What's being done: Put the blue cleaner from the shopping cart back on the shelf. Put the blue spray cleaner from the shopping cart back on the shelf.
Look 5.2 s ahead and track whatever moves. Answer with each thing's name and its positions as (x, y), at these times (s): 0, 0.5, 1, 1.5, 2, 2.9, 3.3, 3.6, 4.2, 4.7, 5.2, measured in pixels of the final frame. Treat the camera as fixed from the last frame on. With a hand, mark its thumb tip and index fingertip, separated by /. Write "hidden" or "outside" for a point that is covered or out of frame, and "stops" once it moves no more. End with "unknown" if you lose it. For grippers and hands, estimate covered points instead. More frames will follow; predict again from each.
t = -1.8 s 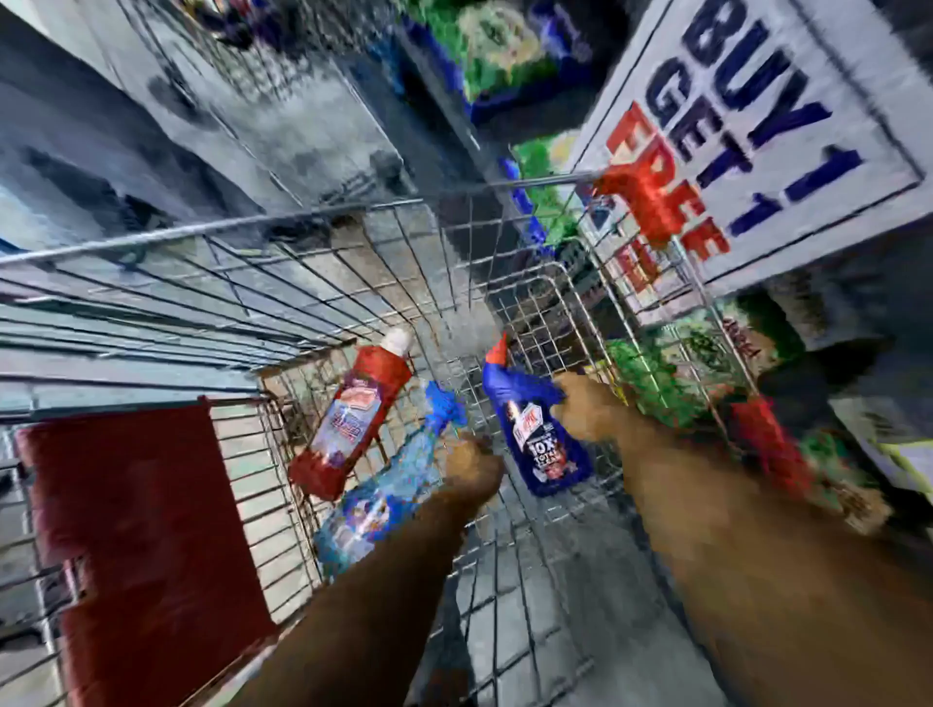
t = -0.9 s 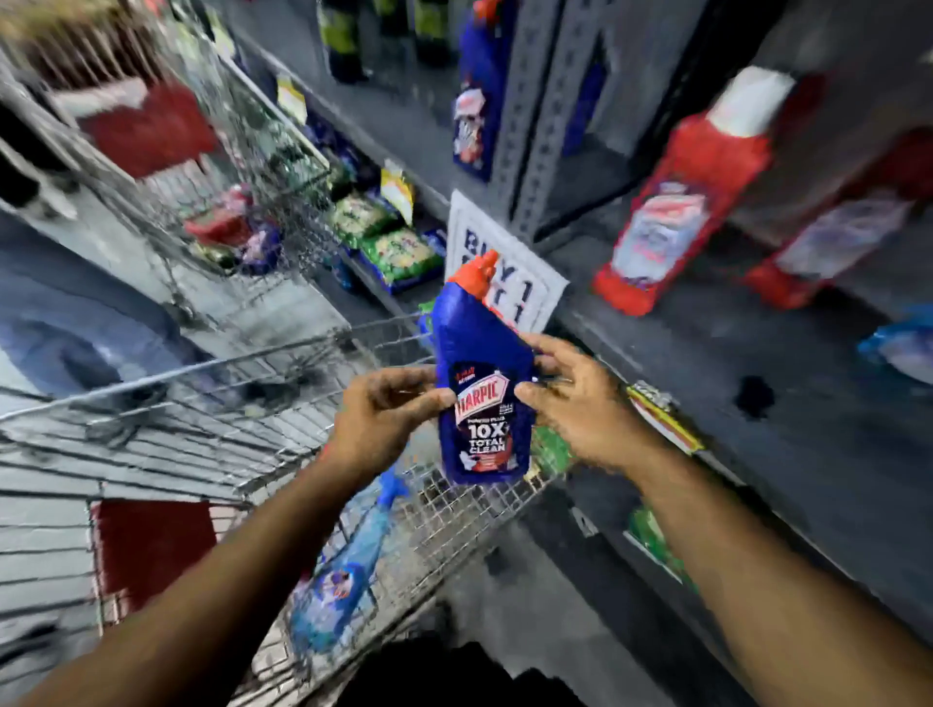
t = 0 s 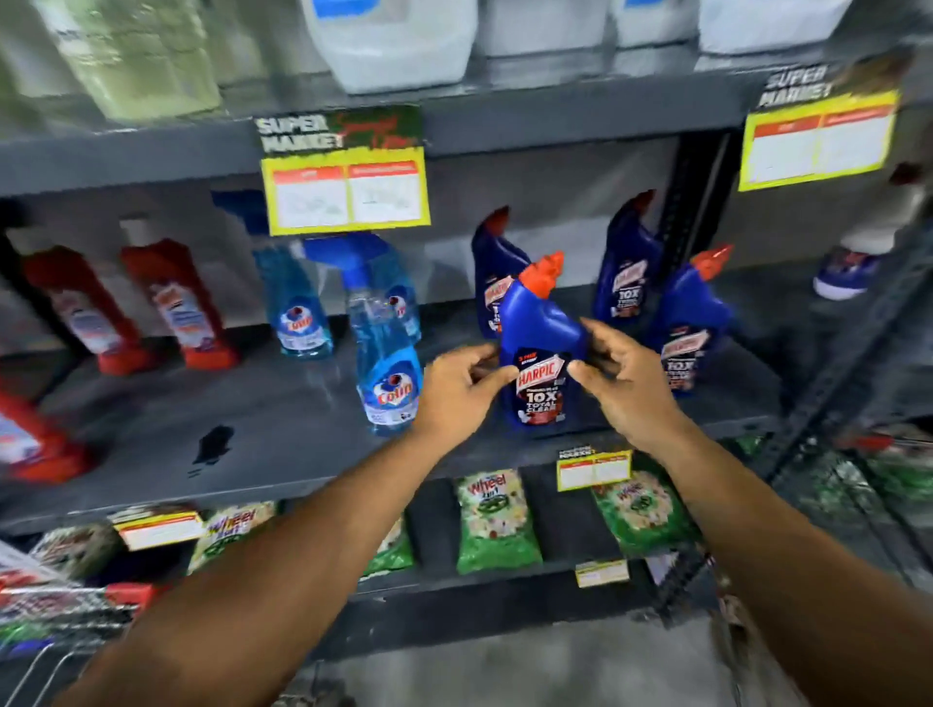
blue Colin spray bottle: outside outside outside outside outside outside outside outside (230, 365) (237, 365) (154, 366)
left hand: (514, 370)/(505, 353) (533, 365)/(524, 343) (395, 441)/(389, 417) outside outside outside outside (3, 685)/(3, 647) (271, 444)/(263, 422) (285, 443)/(283, 424) outside
right hand: (571, 370)/(576, 325) (583, 359)/(587, 319) (429, 393)/(409, 362) (12, 664)/outside outside outside outside outside (213, 337)/(230, 316) (227, 340)/(251, 316) (53, 547)/(35, 521)

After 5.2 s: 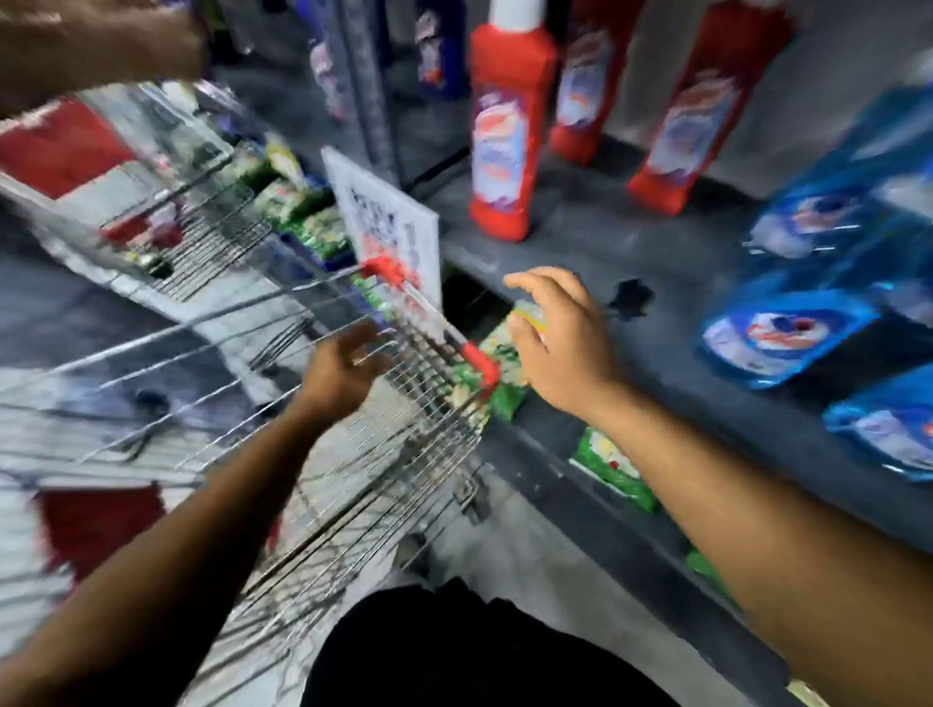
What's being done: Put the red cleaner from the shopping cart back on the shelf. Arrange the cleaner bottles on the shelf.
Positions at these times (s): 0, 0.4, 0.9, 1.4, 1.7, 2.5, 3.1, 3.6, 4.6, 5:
blue Colin spray bottle: (802, 313) (802, 313) (802, 313) (802, 313) (802, 313) (802, 313) (802, 313) (802, 313) (810, 287) (792, 276)
red Harpic bathroom cleaner bottle: (277, 479) (277, 479) (278, 473) (290, 455) (299, 417) (585, 181) (619, 181) (653, 192) (645, 186) (645, 186)
left hand: (388, 362)/(383, 340) (215, 505)/(195, 509) (262, 517)/(259, 511) (287, 513)/(272, 501) (300, 495)/(277, 458) (554, 312)/(537, 242) (580, 291)/(579, 231) (580, 276)/(595, 238) (686, 353)/(712, 299) (653, 359)/(707, 300)
right hand: (517, 321)/(511, 284) (294, 393)/(305, 376) (265, 437)/(296, 440) (272, 425)/(307, 422) (292, 384)/(320, 370) (585, 128)/(641, 77) (614, 196)/(693, 129) (612, 296)/(632, 271) (726, 379)/(815, 340) (708, 380)/(801, 334)

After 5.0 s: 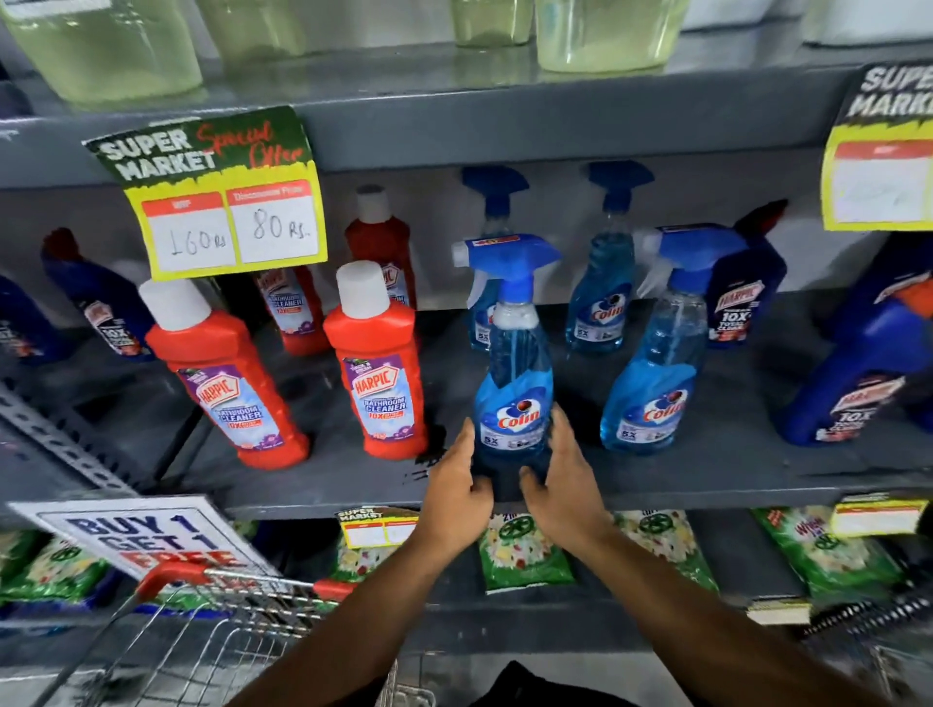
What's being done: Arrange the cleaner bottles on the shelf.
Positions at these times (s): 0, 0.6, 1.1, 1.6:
left hand: (478, 484)/(481, 413) (582, 513)/(567, 442) (633, 472)/(595, 405) (841, 467)/(830, 394)
right hand: (523, 472)/(549, 401) (659, 466)/(701, 423) (667, 469)/(687, 407) (851, 462)/(853, 398)

